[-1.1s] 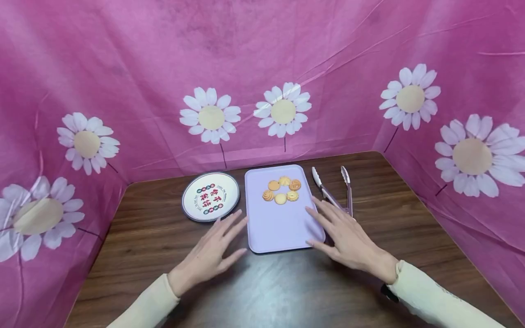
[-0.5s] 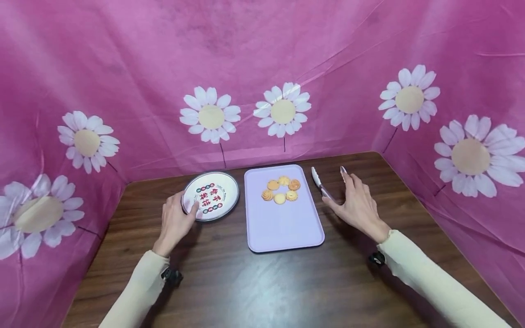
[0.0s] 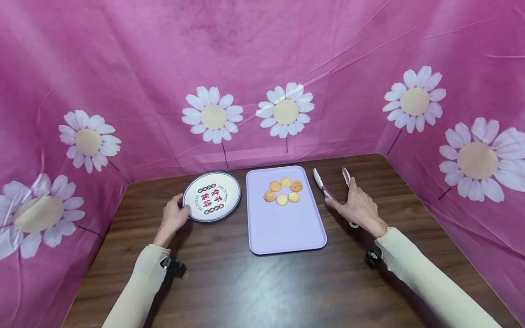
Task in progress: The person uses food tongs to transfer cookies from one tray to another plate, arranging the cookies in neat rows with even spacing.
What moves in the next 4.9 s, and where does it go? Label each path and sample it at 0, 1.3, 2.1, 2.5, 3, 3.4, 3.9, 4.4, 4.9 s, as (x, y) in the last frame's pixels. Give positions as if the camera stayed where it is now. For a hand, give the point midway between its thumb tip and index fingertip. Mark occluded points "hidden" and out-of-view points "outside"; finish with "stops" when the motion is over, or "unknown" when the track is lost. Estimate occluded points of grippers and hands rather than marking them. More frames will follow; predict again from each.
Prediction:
metal food tongs with white tips: (336, 189) (335, 188) (320, 195) (316, 203) (315, 203) (314, 202) (313, 202) (310, 200) (294, 191)
yellow swirl cookie: (294, 197) (294, 197) (294, 197) (294, 197) (294, 197) (294, 196) (294, 194) (291, 192) (274, 183)
right hand: (347, 189) (350, 193) (337, 203) (335, 210) (333, 209) (330, 208) (331, 207) (327, 206) (310, 195)

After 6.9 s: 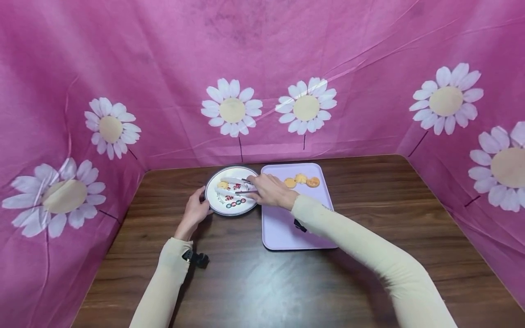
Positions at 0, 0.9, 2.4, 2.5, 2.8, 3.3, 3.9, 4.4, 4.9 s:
metal food tongs with white tips: (240, 187) (250, 179) (304, 197) (304, 197) (305, 197) (305, 198) (301, 189) (288, 183) (268, 183)
orange-brown ridged cookie: (284, 192) (284, 192) (284, 192) (285, 192) (284, 191) (284, 192) (280, 184) (266, 178) (249, 181)
right hand: (251, 190) (265, 181) (319, 200) (319, 200) (320, 200) (322, 201) (317, 194) (302, 188) (283, 187)

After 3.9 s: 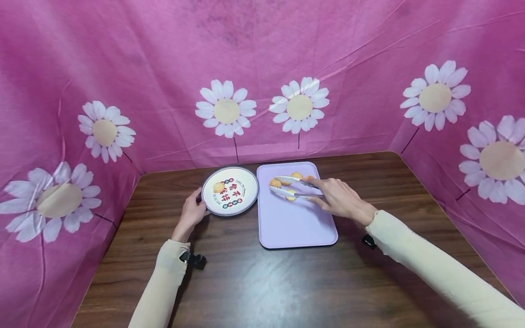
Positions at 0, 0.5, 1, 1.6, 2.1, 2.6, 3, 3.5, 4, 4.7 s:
metal food tongs with white tips: (296, 188) (283, 182) (264, 182) (251, 185) (251, 185) (251, 183) (252, 179) (278, 174) (295, 184) (308, 198)
orange-brown ridged cookie: (276, 183) (262, 178) (245, 181) (234, 183) stops
right hand: (312, 192) (297, 186) (278, 186) (266, 187) (265, 186) (265, 186) (269, 182) (292, 176) (311, 187) (326, 203)

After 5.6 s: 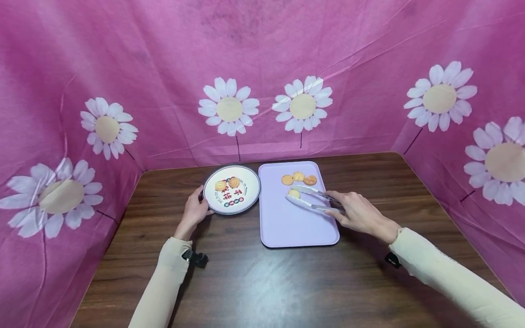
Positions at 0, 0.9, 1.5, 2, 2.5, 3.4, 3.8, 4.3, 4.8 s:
metal food tongs with white tips: (313, 200) (314, 201) (317, 202) (316, 202) (310, 192) (278, 179) (269, 181) (264, 180) (264, 178)
pale yellow round cookie: (294, 194) (294, 194) (295, 194) (294, 193) (289, 184) (258, 176) (249, 180) stops
right hand: (331, 205) (334, 206) (337, 208) (337, 206) (331, 197) (295, 183) (284, 184) (278, 182) (278, 182)

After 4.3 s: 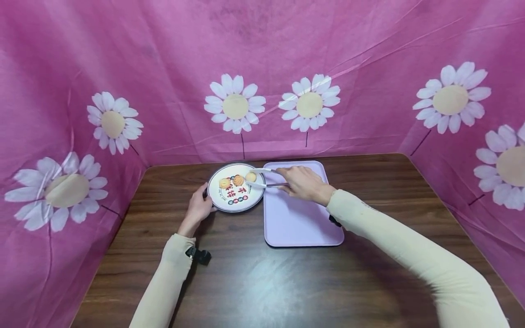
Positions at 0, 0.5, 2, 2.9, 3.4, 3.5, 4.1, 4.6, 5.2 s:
metal food tongs with white tips: (269, 179) (269, 177) (305, 181) (307, 187) (310, 188) (310, 188) (311, 189) (308, 184) (281, 183)
golden-orange round cookie: (292, 179) (292, 179) (292, 179) (291, 182) (292, 182) (292, 182) (292, 182) (289, 178) (260, 178)
right hand: (283, 181) (283, 181) (321, 185) (324, 191) (330, 194) (330, 193) (330, 193) (325, 188) (297, 189)

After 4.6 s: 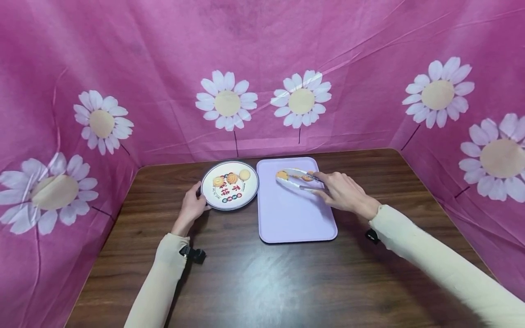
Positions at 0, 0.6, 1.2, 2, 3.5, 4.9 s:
metal food tongs with white tips: (301, 180) (274, 180) (247, 192) (240, 193) (254, 182) (313, 176)
golden-orange round cookie: (282, 175) (254, 176) (230, 189) (222, 192) stops
right hand: (318, 184) (290, 185) (265, 194) (256, 197) (273, 187) (331, 181)

